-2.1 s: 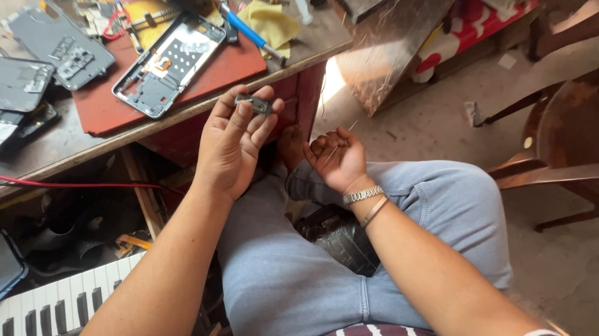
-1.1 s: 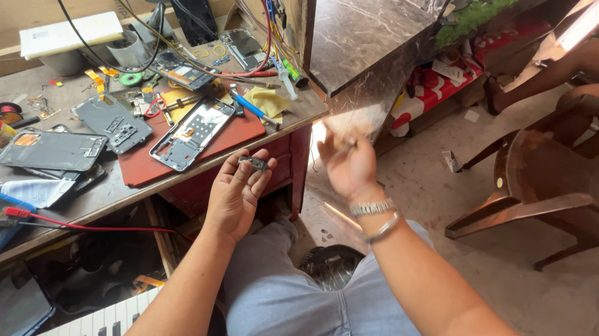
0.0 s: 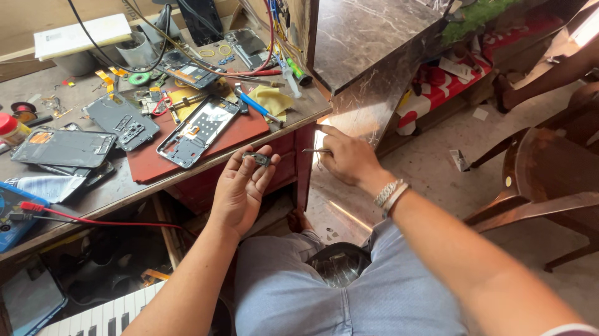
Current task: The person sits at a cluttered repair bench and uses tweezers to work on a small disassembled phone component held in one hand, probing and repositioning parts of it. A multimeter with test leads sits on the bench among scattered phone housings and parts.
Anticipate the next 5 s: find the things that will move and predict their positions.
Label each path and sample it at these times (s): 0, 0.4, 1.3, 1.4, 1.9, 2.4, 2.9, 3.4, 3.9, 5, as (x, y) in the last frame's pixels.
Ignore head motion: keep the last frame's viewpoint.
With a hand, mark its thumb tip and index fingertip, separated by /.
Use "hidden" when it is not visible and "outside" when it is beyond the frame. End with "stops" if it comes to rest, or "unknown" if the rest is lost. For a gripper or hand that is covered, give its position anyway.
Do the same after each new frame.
small black phone camera cover: (257, 158) (257, 159) (268, 172) stops
metal tweezers: (321, 151) (324, 169) (335, 172) (331, 181) (322, 184) (321, 183) (311, 195) (310, 206) (307, 205) (321, 188)
left hand: (248, 159)/(251, 149) (247, 160)/(251, 151) (254, 172)/(267, 154) (255, 174)/(265, 154) (259, 179)/(261, 155) (260, 179)/(256, 159) (259, 175)/(255, 156) (261, 176)/(259, 159) (257, 175)/(263, 161) (259, 174)/(260, 155)
right hand: (325, 154)/(331, 153) (333, 173)/(336, 165) (322, 173)/(305, 170) (306, 181)/(298, 175) (296, 181)/(294, 176) (294, 179)/(294, 178) (282, 180)/(286, 175) (281, 187)/(289, 183) (281, 190)/(286, 186) (292, 181)/(295, 175)

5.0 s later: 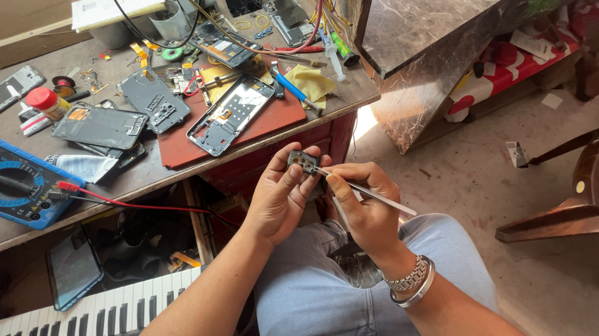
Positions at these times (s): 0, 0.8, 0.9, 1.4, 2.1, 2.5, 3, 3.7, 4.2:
metal tweezers: (365, 191) (360, 193) (361, 197) (359, 204) (375, 179) (371, 183) (368, 178) (365, 184) (372, 177)
right hand: (333, 180)/(336, 173) (325, 174)/(332, 171) (325, 176)/(332, 175) (323, 182)/(333, 182) (343, 176)/(346, 168) (341, 180)/(345, 172) (339, 171)/(344, 169) (328, 170)/(341, 169) (341, 170)/(350, 166)

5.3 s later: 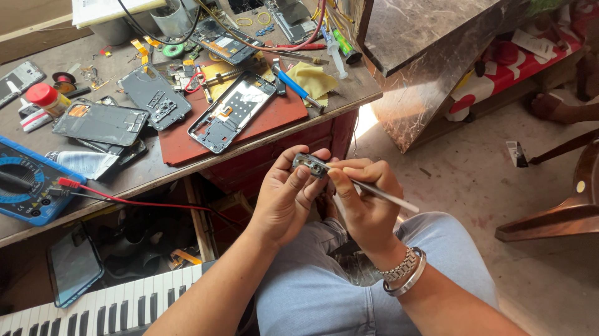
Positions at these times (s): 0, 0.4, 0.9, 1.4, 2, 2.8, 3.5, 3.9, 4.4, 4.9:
metal tweezers: (373, 189) (374, 182) (364, 174) (356, 180) (358, 179) (367, 174) (375, 172) (383, 176) (363, 178) (355, 183)
left hand: (302, 167)/(305, 149) (304, 168)/(305, 146) (312, 176)/(305, 151) (319, 182)/(312, 158) (319, 181)/(317, 160) (319, 179)/(320, 156) (318, 175)/(317, 151) (302, 159)/(312, 145) (308, 163)/(328, 159) (310, 167)/(332, 165)
right hand: (335, 174)/(350, 174) (342, 171)/(355, 169) (328, 167)/(340, 161) (325, 167)/(344, 172) (331, 169)/(347, 171) (338, 169)/(356, 168) (342, 169)/(362, 167) (343, 170)/(368, 168) (327, 175)/(352, 176) (324, 178)/(347, 179)

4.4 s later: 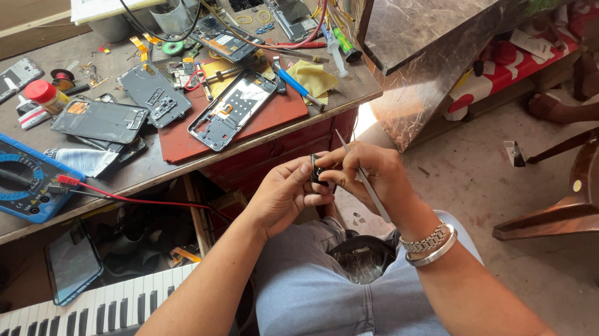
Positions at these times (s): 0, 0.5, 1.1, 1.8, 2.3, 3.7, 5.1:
metal tweezers: (363, 176) (355, 181) (371, 166) (393, 146) (386, 160) (366, 170) (371, 157)
left hand: (308, 161)/(328, 157) (310, 165)/(332, 163) (314, 170)/(332, 160) (307, 167)/(325, 149) (303, 165)/(323, 145) (303, 160)/(324, 146) (313, 174)/(331, 169)
right hand: (327, 173)/(353, 174) (325, 176)/(347, 177) (332, 161)/(360, 162) (357, 150)/(383, 142) (362, 141)/(378, 152) (327, 165)/(359, 168) (333, 162)/(358, 152)

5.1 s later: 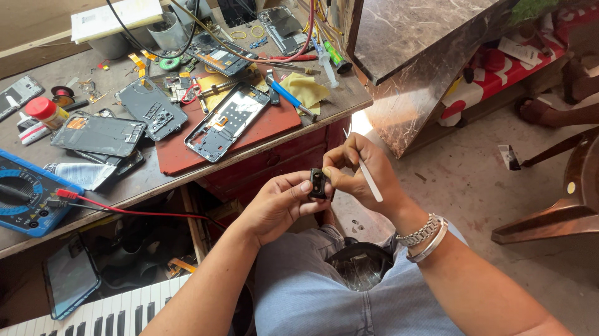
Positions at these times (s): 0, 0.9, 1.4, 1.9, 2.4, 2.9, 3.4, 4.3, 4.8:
small black phone camera cover: (318, 184) (316, 184) (319, 186) (318, 187) (321, 187) (321, 185) (323, 188) (313, 185) (307, 176)
metal tweezers: (363, 166) (350, 184) (359, 168) (355, 186) (364, 181) (377, 175) (372, 160) (409, 163) (402, 170)
left hand: (308, 183)/(325, 178) (310, 184)/(324, 175) (311, 187)/(327, 182) (310, 187)/(323, 179) (314, 190)/(326, 179) (311, 188)/(328, 179) (312, 189)/(330, 183) (303, 192)/(319, 167) (297, 181)/(311, 159)
right hand: (327, 172)/(351, 162) (320, 181)/(333, 175) (330, 172)/(355, 165) (323, 184)/(353, 180) (328, 175)/(358, 177) (341, 164)/(365, 166) (340, 158)/(361, 159) (388, 144)/(403, 157) (383, 155)/(397, 168)

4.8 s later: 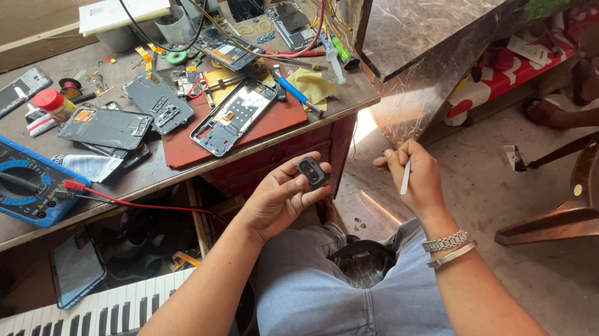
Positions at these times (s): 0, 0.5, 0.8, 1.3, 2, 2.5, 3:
small black phone camera cover: (312, 172) (311, 170) (311, 170) (311, 168) (305, 161) (306, 162) (312, 165)
metal tweezers: (408, 167) (411, 167) (409, 171) (424, 175) (357, 187) stops
left hand: (303, 176)/(316, 155) (305, 178)/(312, 154) (304, 178)/(313, 153) (307, 179)/(310, 152) (307, 175)/(301, 152) (310, 175)/(301, 153) (315, 177)/(305, 157)
right hand: (389, 152)/(403, 165) (393, 149)/(406, 164) (391, 153)/(403, 163) (410, 144)/(394, 153) (336, 178)/(339, 172) (342, 172)/(342, 163) (336, 170)/(339, 162)

